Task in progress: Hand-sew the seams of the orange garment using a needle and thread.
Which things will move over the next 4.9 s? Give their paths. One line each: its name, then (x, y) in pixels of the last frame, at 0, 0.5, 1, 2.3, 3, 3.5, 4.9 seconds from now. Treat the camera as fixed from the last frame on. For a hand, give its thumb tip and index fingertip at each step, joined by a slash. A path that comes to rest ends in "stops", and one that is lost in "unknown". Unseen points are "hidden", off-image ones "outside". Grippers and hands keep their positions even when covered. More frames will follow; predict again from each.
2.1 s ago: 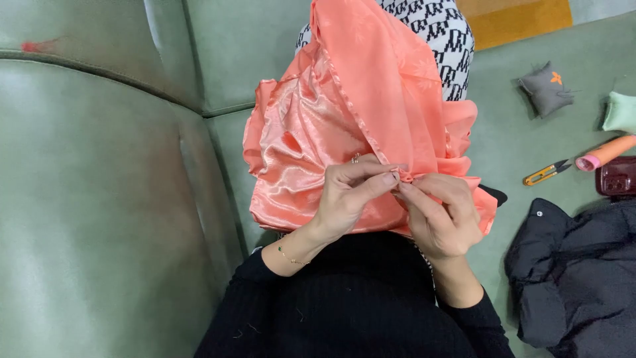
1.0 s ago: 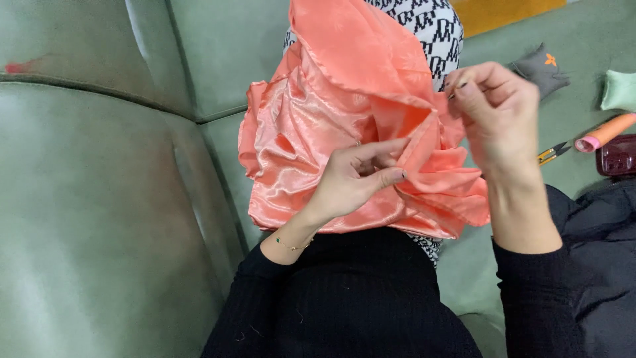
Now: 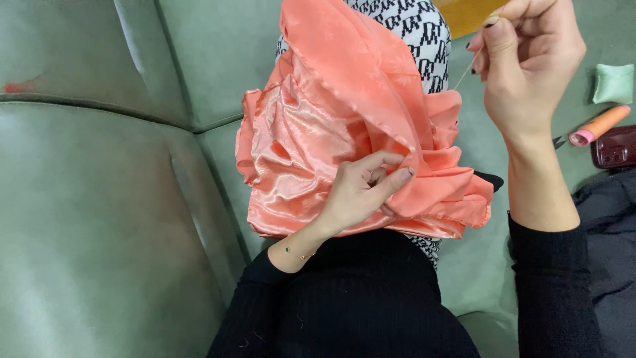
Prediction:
sewing needle with thread: (487, 24) (498, 13) hidden (390, 172) (388, 175) (388, 184) (381, 182)
left hand: (408, 173)/(407, 172) (414, 173)/(405, 179) (400, 159)/(403, 156) (383, 172)/(378, 148) (382, 176)/(378, 155) (382, 183)/(379, 153) (374, 177)/(367, 153)
right hand: (497, 11)/(504, 21) (514, 2)/(520, 15) (432, 208)/(438, 208) (405, 176)/(400, 175) (398, 179)/(398, 179) (394, 186)/(390, 186) (394, 186)/(388, 185)

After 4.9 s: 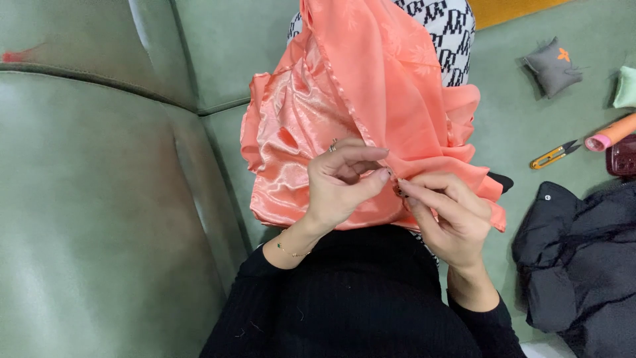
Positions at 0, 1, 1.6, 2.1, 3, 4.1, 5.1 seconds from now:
left hand: (388, 175)/(383, 150) (391, 183)/(387, 156) (394, 190)/(393, 155) (388, 179)/(387, 154) (392, 185)/(393, 158) (387, 173)/(382, 153) (387, 182)/(384, 157)

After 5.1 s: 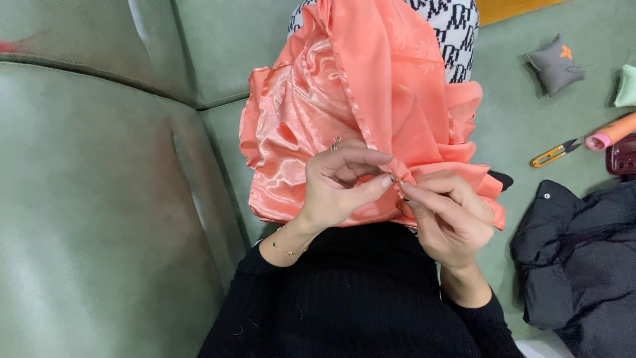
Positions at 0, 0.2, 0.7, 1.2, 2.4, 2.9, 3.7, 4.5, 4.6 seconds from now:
sewing needle with thread: (396, 181) (400, 186) (407, 182) (403, 175) (409, 168) (420, 154) (506, 99) (493, 85) (482, 96)
left hand: (389, 180)/(386, 154) (391, 186)/(389, 158) (404, 182)/(406, 159) (398, 167)/(395, 150) (401, 171)/(398, 157) (410, 165)/(415, 148) (394, 157)/(415, 161) (411, 171)/(406, 169) (408, 162)/(402, 163)
right hand: (405, 185)/(403, 188) (408, 179)/(404, 188) (412, 173)/(411, 188) (407, 173)/(415, 169) (407, 167)/(431, 185) (424, 148)/(429, 141) (509, 95)/(511, 101) (511, 74)/(518, 82) (486, 113)/(501, 121)

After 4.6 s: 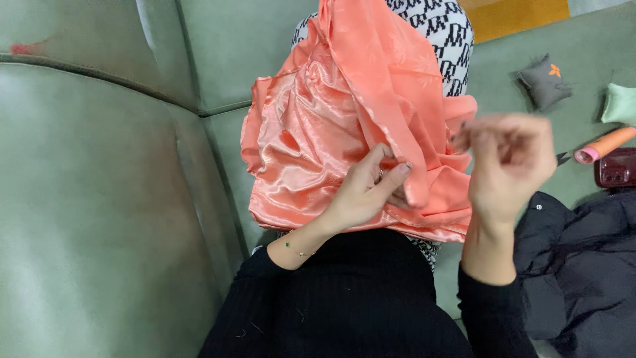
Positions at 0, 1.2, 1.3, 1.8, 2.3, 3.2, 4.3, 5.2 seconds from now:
sewing needle with thread: (478, 107) (406, 180) (404, 181) (403, 184) (402, 184) (401, 184) (398, 190) (401, 194)
left hand: (407, 169)/(401, 170) (395, 177)/(395, 157) (397, 178)/(397, 159) (397, 183)/(397, 158) (397, 183)/(398, 159) (395, 184)/(395, 163) (393, 189)/(392, 163) (395, 193)/(395, 165)
right hand: (482, 123)/(496, 131) (407, 183)/(415, 180) (409, 184)/(413, 184) (412, 191)/(413, 189) (406, 191)/(409, 188) (399, 191)/(405, 189) (409, 200)/(404, 197) (403, 200)/(405, 197)

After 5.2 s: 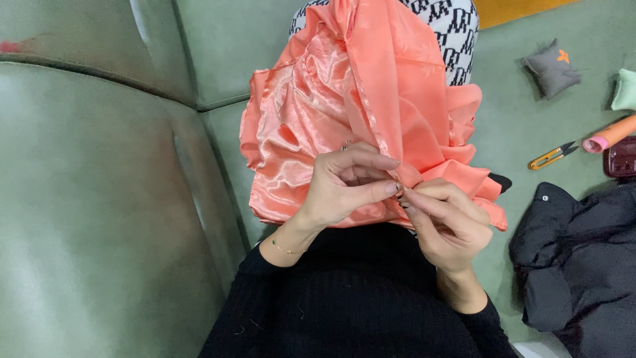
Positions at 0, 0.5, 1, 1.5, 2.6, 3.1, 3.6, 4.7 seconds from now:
left hand: (396, 189)/(395, 160) (397, 190)/(398, 151) (394, 177)/(398, 153) (392, 176)/(394, 152) (393, 181)/(395, 155) (391, 182)/(394, 155) (393, 187)/(396, 156) (394, 187)/(393, 151)
right hand: (404, 197)/(405, 194) (410, 191)/(410, 195) (413, 187)/(407, 185) (417, 186)/(405, 184) (421, 192)/(409, 187) (409, 194)/(405, 187) (410, 189)/(407, 189) (407, 180)/(405, 192)

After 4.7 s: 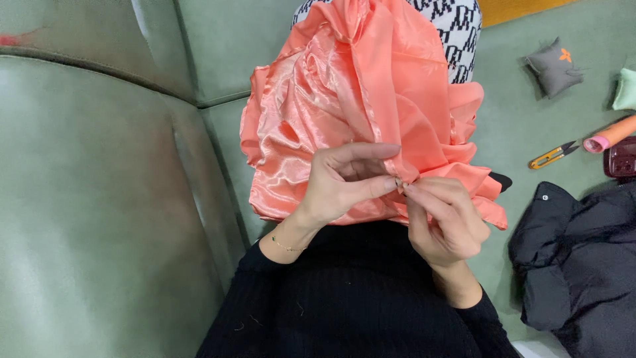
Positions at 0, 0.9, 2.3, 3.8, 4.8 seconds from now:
sewing needle with thread: (402, 185) (397, 175) (401, 188) (452, 136) (442, 128)
left hand: (396, 186)/(395, 149) (391, 174)/(389, 149) (396, 189)/(397, 159) (406, 185)/(413, 151) (411, 168)/(405, 173)
right hand: (409, 179)/(407, 190) (410, 181)/(404, 180) (409, 180)/(407, 191) (456, 136)/(461, 141) (458, 117)/(460, 126)

